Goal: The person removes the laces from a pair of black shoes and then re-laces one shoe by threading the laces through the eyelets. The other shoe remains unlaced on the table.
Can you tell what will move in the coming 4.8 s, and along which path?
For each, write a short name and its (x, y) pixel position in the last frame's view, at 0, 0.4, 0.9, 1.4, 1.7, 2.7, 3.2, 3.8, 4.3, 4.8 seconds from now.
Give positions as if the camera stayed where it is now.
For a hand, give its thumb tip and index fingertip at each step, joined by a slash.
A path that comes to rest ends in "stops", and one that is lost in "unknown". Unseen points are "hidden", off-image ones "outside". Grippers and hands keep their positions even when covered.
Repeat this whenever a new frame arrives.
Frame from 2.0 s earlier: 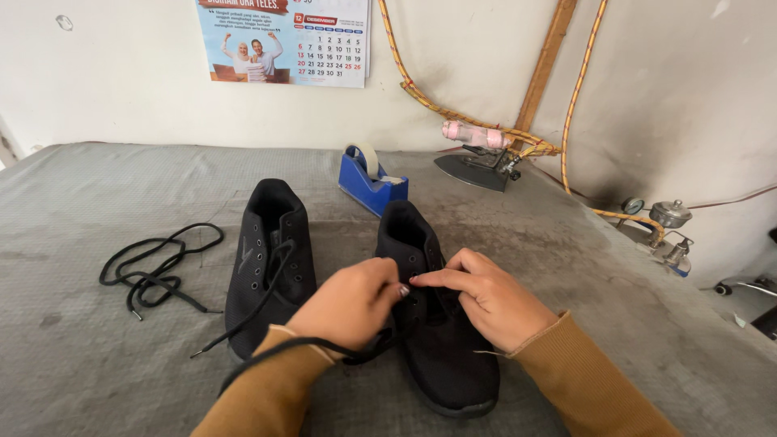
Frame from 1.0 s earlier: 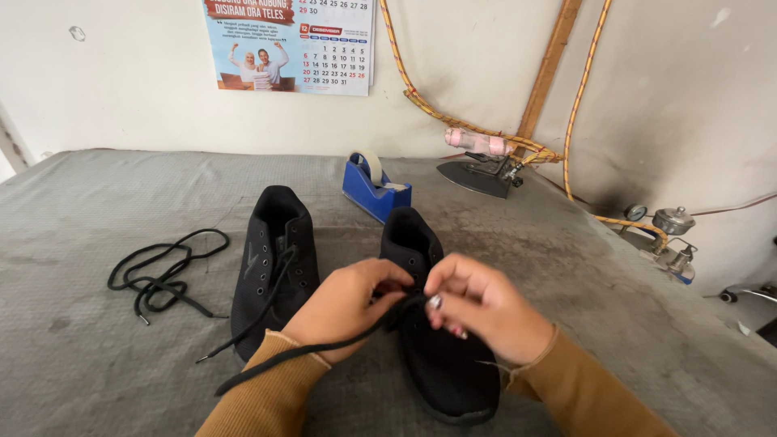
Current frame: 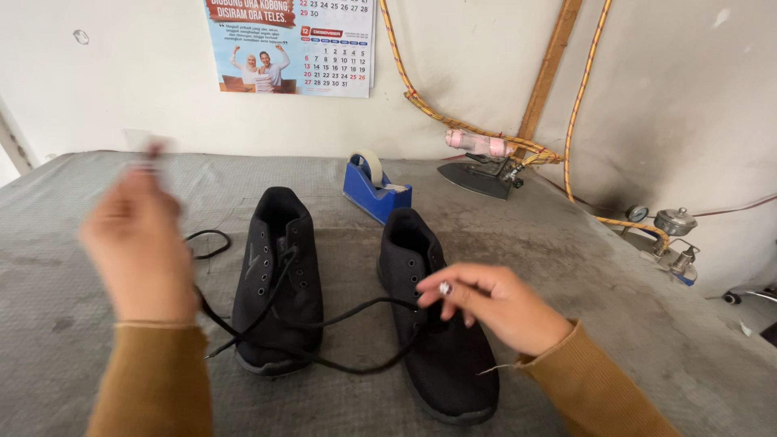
black shoelace: (323, 328) (391, 340) (388, 349) (398, 355) (400, 352) (401, 344) (388, 321) (374, 313) (372, 309) (377, 305)
left hand: (161, 168)/(186, 157) (407, 285)/(415, 277) (409, 289)/(409, 276) (402, 311)/(402, 308) (402, 311)/(403, 310) (407, 310)/(403, 305) (395, 322)/(389, 290) (342, 318)/(333, 294) (353, 287)/(364, 281) (273, 280)/(265, 280)
right hand: (446, 294)/(424, 290) (446, 285)/(434, 258) (441, 293)/(433, 295) (433, 300)/(427, 302) (431, 301)/(422, 299) (429, 314)/(429, 312) (446, 294)/(446, 297) (443, 299)/(442, 297) (450, 290)/(445, 294) (507, 276)/(498, 276)

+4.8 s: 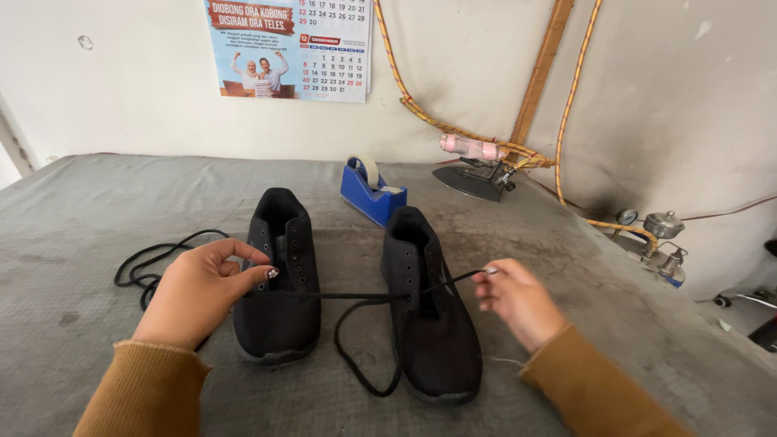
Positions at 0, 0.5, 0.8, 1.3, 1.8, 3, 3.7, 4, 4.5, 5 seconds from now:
black shoelace: (370, 299) (395, 299) (396, 301) (400, 305) (422, 302) (421, 313) (417, 314) (421, 316) (424, 323) (459, 297)
left hand: (272, 273)/(264, 274) (382, 291)/(384, 274) (384, 292)/(375, 295) (379, 298)/(377, 300) (461, 268)/(442, 196) (429, 290)/(429, 289) (431, 299)/(429, 303) (423, 287)/(423, 285) (419, 280)/(415, 274) (410, 276)/(409, 278)
right hand: (494, 273)/(486, 273) (525, 237)/(516, 241) (533, 246)/(540, 254) (680, 277)/(672, 274) (497, 216)/(486, 213) (453, 289)/(450, 287) (453, 297)/(444, 293) (452, 306)/(447, 301) (462, 275)/(457, 276) (652, 251)/(640, 241)

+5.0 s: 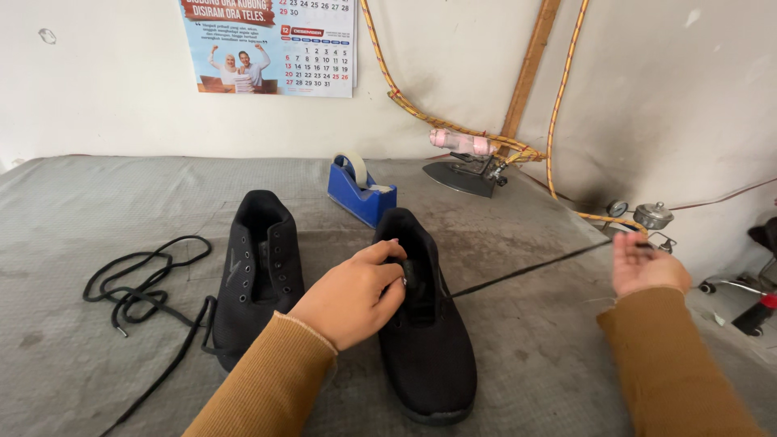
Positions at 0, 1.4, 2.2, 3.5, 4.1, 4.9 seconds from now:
black shoelace: (452, 296) (439, 300) (428, 300) (398, 298) (399, 304) (342, 291)
left hand: (401, 285)/(400, 285) (421, 301)/(422, 285) (422, 297)/(420, 288) (385, 294)/(373, 262) (388, 300)/(385, 288) (219, 205)/(219, 194)
right hand: (647, 245)/(635, 235) (491, 264)/(478, 247) (441, 297)/(442, 280) (404, 290)/(402, 284) (403, 296)/(408, 292) (445, 278)/(421, 263)

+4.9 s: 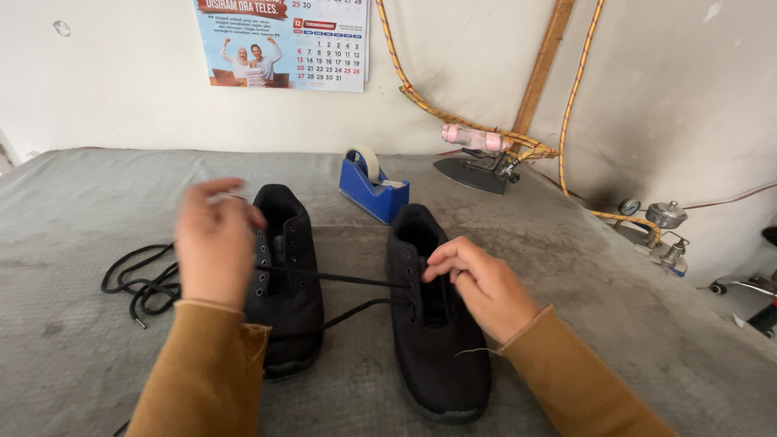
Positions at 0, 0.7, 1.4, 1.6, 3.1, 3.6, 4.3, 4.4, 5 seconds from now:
black shoelace: (358, 289) (383, 289) (398, 294) (380, 277) (386, 300) (404, 299) stops
left hand: (238, 201)/(238, 190) (362, 261)/(360, 275) (397, 293)/(384, 291) (302, 207)/(308, 229) (400, 258)/(412, 254) (401, 283)/(400, 279) (405, 284)/(397, 287) (404, 282)/(396, 286) (401, 289)/(405, 283)
right hand: (462, 277)/(438, 262) (466, 275)/(440, 275) (443, 279)/(427, 266) (441, 281)/(427, 270) (410, 299)/(397, 281) (423, 290)/(429, 265) (427, 284)/(435, 270) (427, 285)/(435, 271) (425, 293)/(429, 274)

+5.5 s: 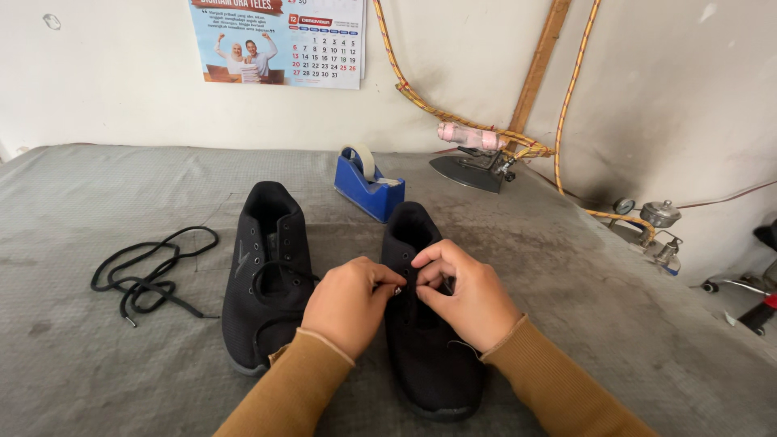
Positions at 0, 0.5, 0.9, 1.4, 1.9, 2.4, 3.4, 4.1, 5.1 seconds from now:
black shoelace: (402, 296) (405, 289) (410, 286) (418, 287) (421, 290) (364, 290) (429, 301) (431, 303) (435, 298)
left hand: (394, 286)/(401, 280) (382, 302)/(383, 281) (383, 269)/(376, 278) (368, 280)/(353, 291) (441, 257)/(445, 242) (311, 193)/(324, 163) (429, 289)/(428, 289) (427, 293)/(424, 294) (414, 278)/(423, 268)
right hand: (416, 293)/(417, 264) (472, 267)/(472, 260) (486, 242)/(488, 230) (626, 237)/(639, 232) (446, 240)/(441, 223) (436, 299)/(445, 281) (455, 289)/(448, 282) (451, 296)/(443, 292) (449, 292)/(445, 288)

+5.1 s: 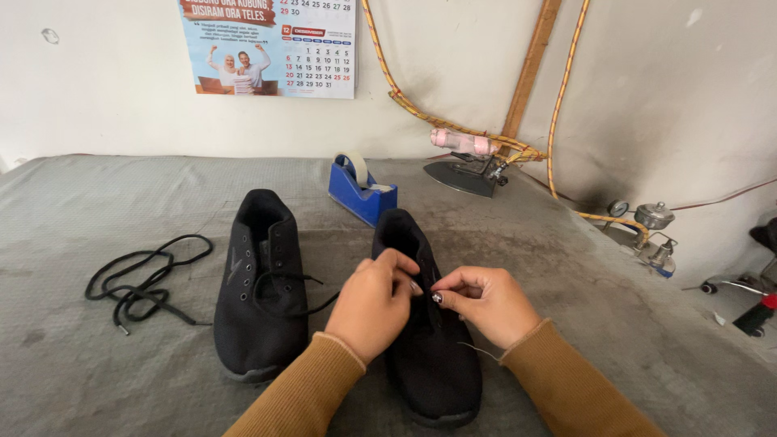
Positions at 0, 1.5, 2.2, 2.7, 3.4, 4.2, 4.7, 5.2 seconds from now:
black sneaker: (426, 324) (419, 325) (423, 325) (419, 320) (420, 317) (407, 318) (406, 325) (403, 326)
black shoelace: (425, 303) (434, 290) (445, 282) (449, 294) (429, 292) (422, 276) (396, 296) (395, 296)
left hand: (404, 283)/(413, 273) (377, 276)/(386, 276) (375, 270)/(380, 274) (410, 278)/(409, 276) (415, 279)/(413, 276) (364, 274)/(385, 248) (364, 290)/(371, 264) (366, 298)/(370, 265)
right hand: (440, 297)/(436, 293) (492, 260)/(483, 258) (579, 243)/(576, 239) (527, 219)/(515, 202) (436, 274)/(436, 266) (435, 211)/(428, 203) (396, 282)/(391, 274) (396, 281)/(392, 275)

